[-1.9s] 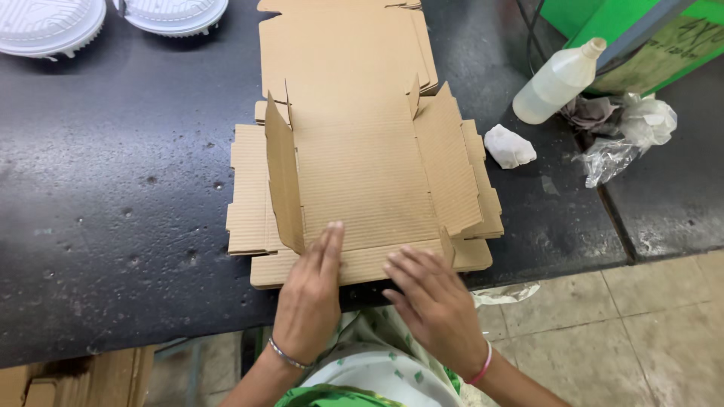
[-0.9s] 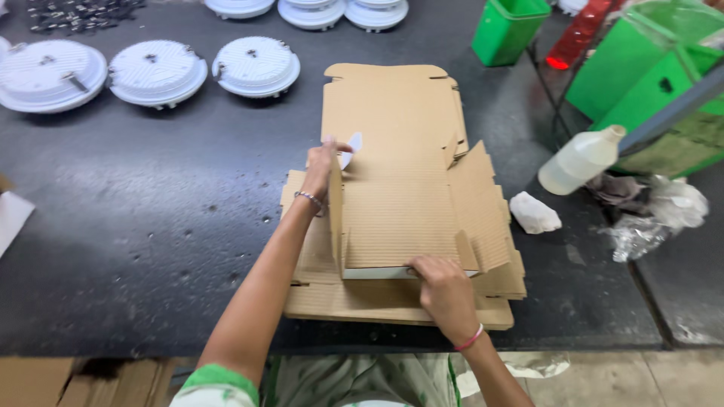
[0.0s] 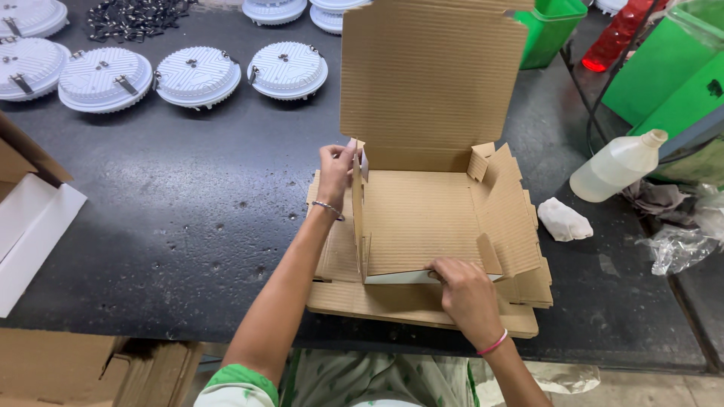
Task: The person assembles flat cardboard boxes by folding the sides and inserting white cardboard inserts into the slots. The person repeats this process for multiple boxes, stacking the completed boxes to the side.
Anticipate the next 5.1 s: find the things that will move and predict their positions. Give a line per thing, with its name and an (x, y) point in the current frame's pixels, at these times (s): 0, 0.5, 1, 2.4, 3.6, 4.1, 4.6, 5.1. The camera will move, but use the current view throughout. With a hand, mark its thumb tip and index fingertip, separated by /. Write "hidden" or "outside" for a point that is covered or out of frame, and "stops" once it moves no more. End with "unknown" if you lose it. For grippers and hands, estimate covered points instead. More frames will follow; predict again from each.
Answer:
brown and white cardboard box: (424, 175) (431, 176) (428, 180) (404, 166) (455, 178) (452, 176) stops
left hand: (349, 143)/(345, 149) (363, 173)/(351, 155) (377, 189)/(357, 168) (401, 246)/(401, 239) (359, 219)/(366, 207) (414, 279)/(410, 262) (401, 246)/(401, 221) (423, 265)/(416, 254)
right hand: (447, 279)/(431, 268) (413, 288)/(389, 265) (412, 287)/(418, 272) (433, 261)/(436, 252) (508, 265)/(488, 242) (490, 252)/(466, 235) (469, 223)/(444, 212) (472, 252)/(447, 231)

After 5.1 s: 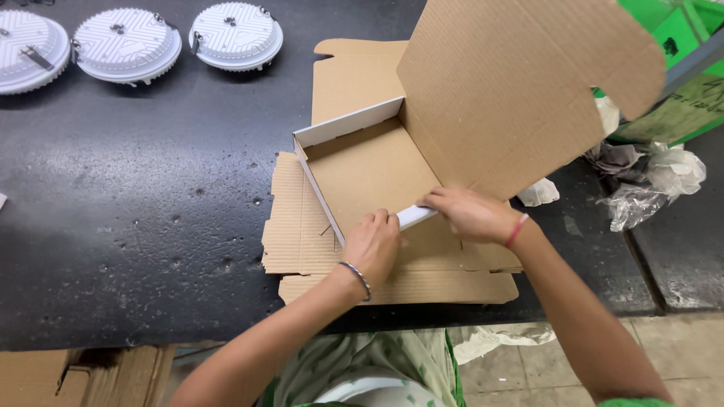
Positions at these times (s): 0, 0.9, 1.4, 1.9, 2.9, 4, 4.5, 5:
brown and white cardboard box: (419, 147) (382, 145) outside outside hidden hidden hidden hidden
brown and white cardboard box: (430, 266) (430, 266) (430, 266) (430, 266) (382, 191) (392, 184) (389, 179) (394, 187)
left hand: (398, 240)/(390, 229) (369, 242)/(372, 231) outside (32, 243)/outside (258, 236)/(238, 216) (307, 262)/(304, 237) (397, 264)/(380, 220) (326, 147)/(328, 164)
right hand: (445, 223)/(420, 204) (414, 243)/(413, 208) (398, 260)/(394, 242) (450, 256)/(460, 234) (506, 253)/(530, 234) (521, 248)/(516, 231) (397, 261)/(404, 228) (466, 157)/(451, 155)

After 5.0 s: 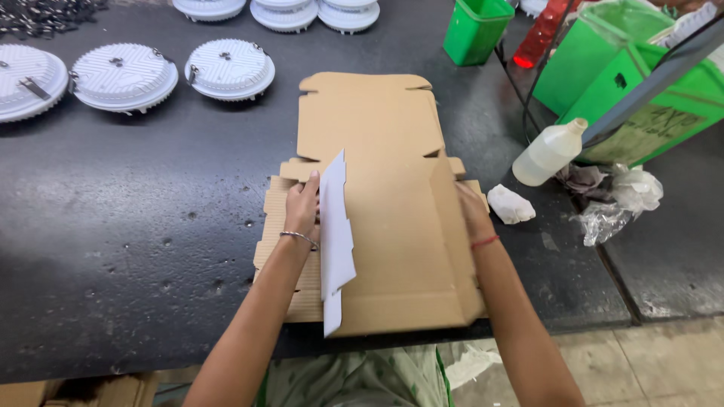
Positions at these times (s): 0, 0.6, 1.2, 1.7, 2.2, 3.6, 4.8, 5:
brown and white cardboard box: (382, 209) (378, 200) (382, 202) (378, 209) (378, 212) (378, 177) (385, 175) (382, 172)
left hand: (316, 171)/(318, 188) (356, 198)/(356, 179) (328, 155)/(331, 166) (223, 209)/(245, 213) (361, 346)/(364, 309) (295, 139)/(316, 150) (342, 185)/(318, 164) (327, 182)/(314, 164)
right hand: (448, 179)/(435, 178) (395, 197)/(402, 177) (457, 150)/(441, 175) (547, 203)/(516, 208) (417, 343)/(426, 323) (420, 272)/(404, 263) (385, 279)/(389, 267) (356, 278)/(374, 244)

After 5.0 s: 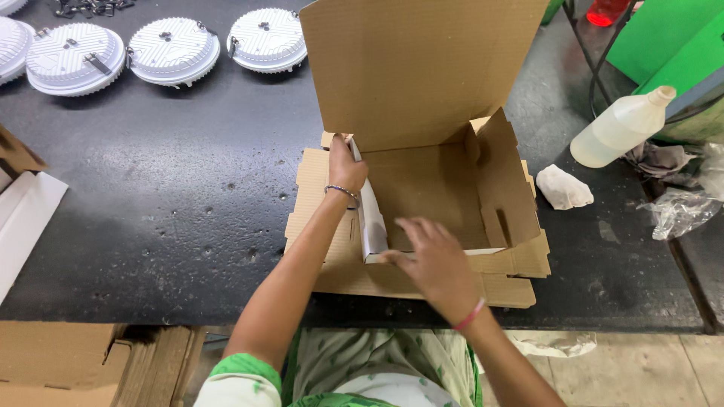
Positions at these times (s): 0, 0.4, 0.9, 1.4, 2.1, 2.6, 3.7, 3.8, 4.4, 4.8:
brown and white cardboard box: (421, 147) (404, 139) (409, 147) (400, 113) (438, 147) (438, 132) (441, 123) (441, 121) (438, 121) (435, 125)
left hand: (362, 157)/(350, 138) (370, 225)/(351, 227) (415, 231)/(409, 214) (341, 178)/(359, 177) (348, 213)/(358, 207) (396, 230)/(382, 193) (388, 199)/(386, 189) (386, 194)/(385, 175) (410, 205)/(402, 197) (413, 202)/(400, 201)
right hand: (385, 256)/(406, 223) (437, 251)/(445, 222) (437, 241)/(447, 228) (463, 242)/(472, 221) (471, 244)/(465, 211) (477, 206)/(453, 180) (457, 187)/(446, 176) (454, 185)/(442, 171) (447, 203)/(434, 181) (431, 198)/(435, 187)

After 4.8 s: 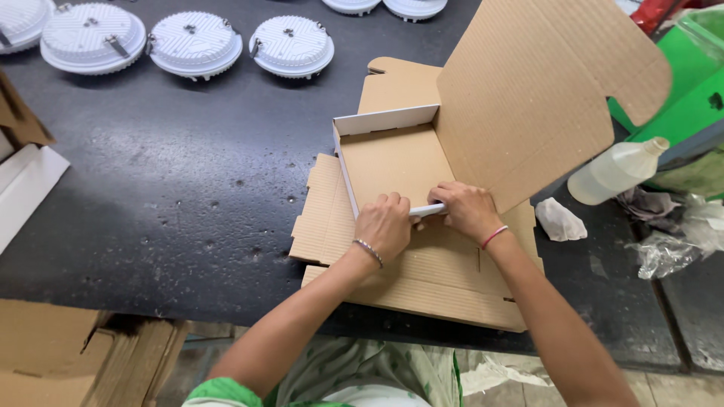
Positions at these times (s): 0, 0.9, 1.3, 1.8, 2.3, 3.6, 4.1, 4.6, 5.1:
brown and white cardboard box: (443, 147) (265, 119) outside outside hidden hidden hidden hidden hidden
brown and white cardboard box: (424, 271) (424, 271) (424, 271) (424, 271) (424, 271) (422, 189) (425, 179) (418, 178) (425, 186)
left hand: (415, 219)/(402, 217) (226, 240)/(230, 238) outside outside (383, 246)/(380, 213) (300, 215)/(275, 189) (357, 239)/(349, 203) (409, 261)/(399, 216) (367, 156)/(350, 148)
right hand: (432, 217)/(437, 206) (336, 300)/(322, 265) (390, 307)/(383, 294) (467, 282)/(466, 270) (401, 242)/(399, 213) (569, 261)/(557, 251) (519, 267)/(521, 242) (447, 258)/(439, 238) (480, 173)/(477, 167)

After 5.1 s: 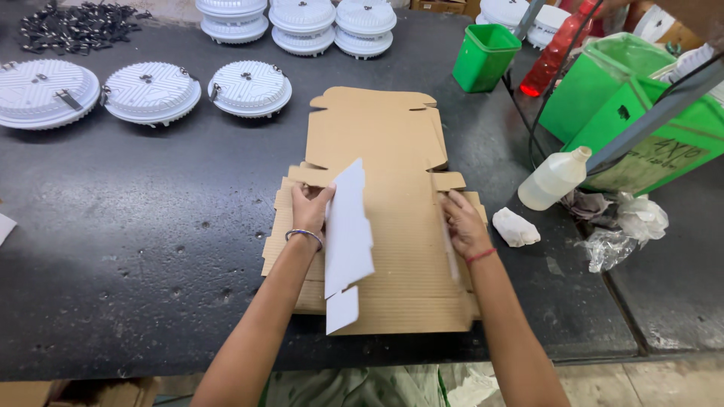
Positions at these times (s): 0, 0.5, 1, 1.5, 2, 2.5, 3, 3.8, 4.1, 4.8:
brown and white cardboard box: (390, 209) (382, 210) (376, 213) (378, 208) (380, 207) (376, 211) (378, 207) (381, 198) (378, 191) (388, 185)
left hand: (333, 185)/(316, 179) (364, 199)/(364, 192) (327, 159)/(344, 180) (309, 141)/(323, 178) (255, 302)/(270, 303) (365, 329)/(363, 297) (347, 286)/(344, 264) (313, 136)/(334, 146) (305, 153)/(330, 159) (322, 184)/(316, 178)
right hand: (440, 192)/(437, 186) (412, 199)/(410, 186) (408, 180)/(402, 186) (439, 157)/(417, 179) (527, 290)/(495, 292) (420, 337)/(427, 317) (403, 321)/(393, 297) (412, 285)/(402, 276) (411, 285)/(400, 275) (375, 291)/(345, 273)

